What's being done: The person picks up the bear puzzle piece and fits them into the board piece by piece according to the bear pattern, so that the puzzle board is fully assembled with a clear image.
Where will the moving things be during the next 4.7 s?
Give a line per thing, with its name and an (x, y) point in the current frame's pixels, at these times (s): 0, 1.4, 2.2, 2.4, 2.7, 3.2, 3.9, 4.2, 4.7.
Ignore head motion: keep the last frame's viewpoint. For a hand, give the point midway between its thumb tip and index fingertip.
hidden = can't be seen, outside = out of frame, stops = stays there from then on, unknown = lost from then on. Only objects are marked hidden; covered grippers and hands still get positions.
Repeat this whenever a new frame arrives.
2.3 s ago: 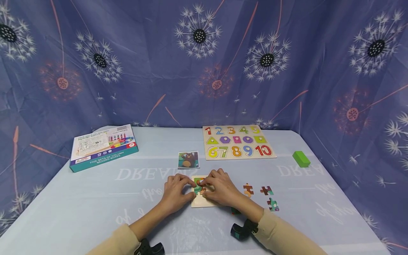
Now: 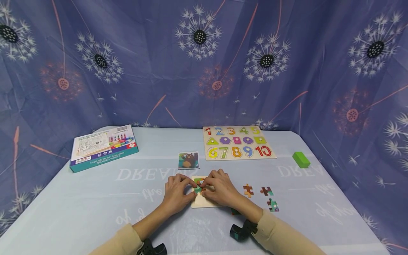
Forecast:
orange-brown bear body puzzle piece: (248, 191) (248, 191) (249, 190) (248, 190) (247, 190) (235, 189) (214, 190) (209, 191) (207, 191)
right hand: (201, 193) (236, 187) (254, 193) (253, 193) (253, 193) (239, 191) (217, 191) (213, 191) (211, 192)

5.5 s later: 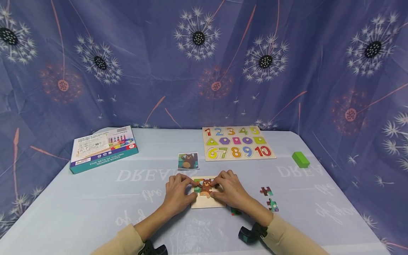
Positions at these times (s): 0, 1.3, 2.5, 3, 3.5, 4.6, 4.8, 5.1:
right hand: (211, 193) (211, 192) (211, 193) (211, 193) (220, 190) (266, 190) (269, 192) (270, 193)

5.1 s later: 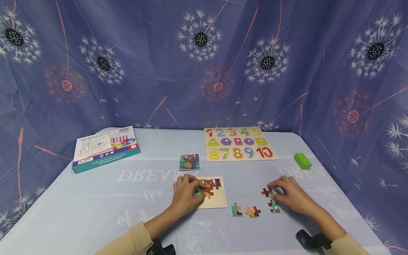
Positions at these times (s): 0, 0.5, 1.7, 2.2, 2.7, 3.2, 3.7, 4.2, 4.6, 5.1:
dark brown and teal puzzle piece: (268, 193) (268, 192) (250, 187) (230, 187) (218, 191) stops
left hand: (205, 194) (206, 194) (205, 194) (205, 194) (205, 194) (205, 194) (205, 194) (209, 192) (213, 193) (214, 193)
right hand: (272, 194) (272, 194) (254, 189) (234, 190) (223, 192) (221, 193) stops

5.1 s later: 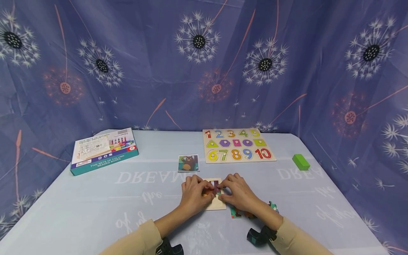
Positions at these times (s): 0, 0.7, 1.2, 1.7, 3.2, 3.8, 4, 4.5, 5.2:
left hand: (213, 195) (213, 195) (213, 195) (211, 194) (192, 200) stops
right hand: (219, 196) (220, 195) (219, 196) (219, 196) (219, 195) (232, 202) (236, 209) (239, 217) (239, 217)

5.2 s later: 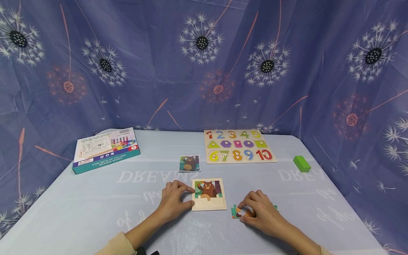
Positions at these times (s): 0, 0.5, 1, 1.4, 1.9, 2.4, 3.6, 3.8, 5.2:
teal and orange corner puzzle piece: (237, 212) (232, 208) (217, 199) (207, 199) (201, 200) stops
right hand: (240, 218) (235, 211) (221, 202) (211, 202) (203, 204) stops

